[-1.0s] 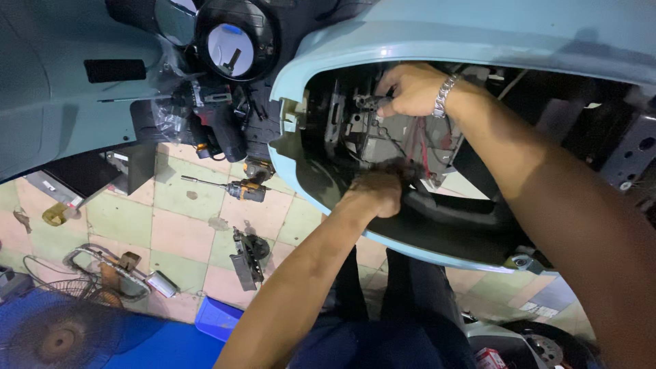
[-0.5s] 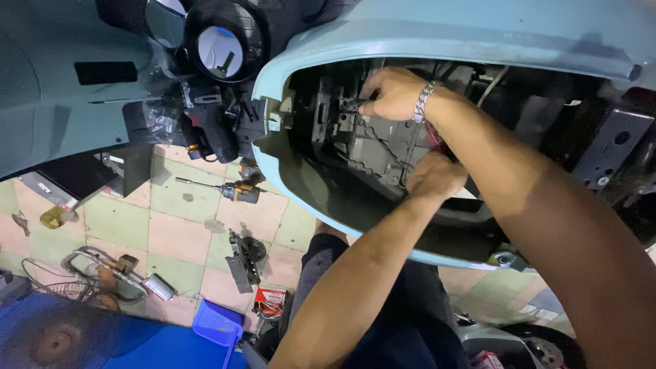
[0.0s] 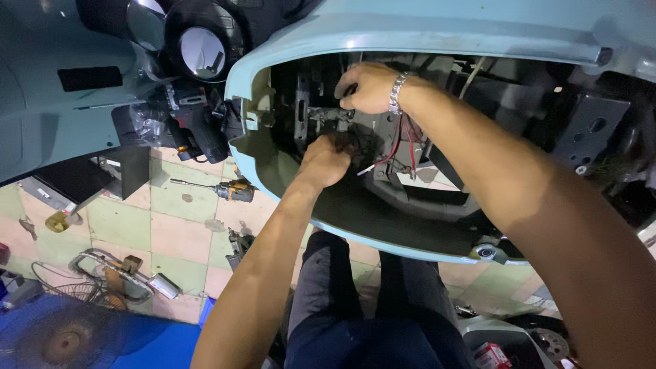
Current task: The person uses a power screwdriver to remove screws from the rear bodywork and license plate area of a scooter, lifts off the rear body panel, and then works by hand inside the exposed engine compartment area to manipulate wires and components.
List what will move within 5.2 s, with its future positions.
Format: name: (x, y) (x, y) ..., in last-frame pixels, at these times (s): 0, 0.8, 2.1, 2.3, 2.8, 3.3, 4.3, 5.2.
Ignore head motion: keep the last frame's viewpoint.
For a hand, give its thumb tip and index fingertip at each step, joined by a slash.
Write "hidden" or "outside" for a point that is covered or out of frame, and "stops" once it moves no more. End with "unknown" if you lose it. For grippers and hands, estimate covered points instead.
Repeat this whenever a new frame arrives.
grey metal bracket: hidden hidden (317, 148) (313, 142) (317, 142) (327, 139) (344, 123) (278, 180)
left hand: (351, 148)/(350, 143) (333, 138)/(322, 116) (317, 113)/(311, 116) (334, 133)/(308, 116) (321, 135)/(301, 109) (334, 131)/(308, 117) (315, 187)/(291, 182) (228, 128)/(219, 105)
right hand: (343, 105)/(341, 95) (403, 227)/(407, 204) (376, 201)/(374, 181) (368, 192)/(367, 173) (377, 190)/(382, 168) (360, 164)/(349, 131) (344, 174)/(353, 150) (268, 229)/(265, 217)

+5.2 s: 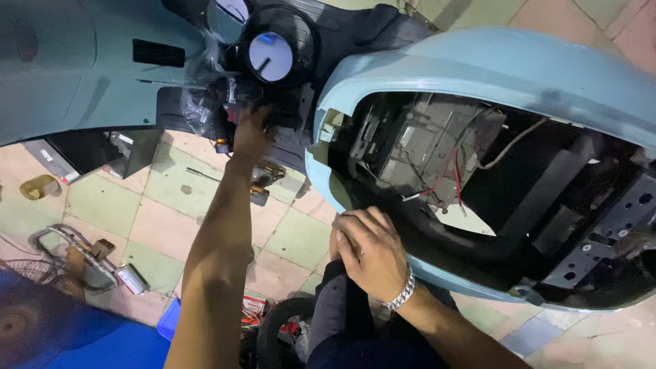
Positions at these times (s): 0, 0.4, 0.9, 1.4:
left hand: (276, 131)/(274, 108) (277, 150)/(266, 135) (301, 201)/(300, 195) (299, 282)/(298, 273)
right hand: (341, 236)/(339, 224) (347, 235)/(346, 220) (365, 179)/(367, 160) (408, 260)/(415, 228)

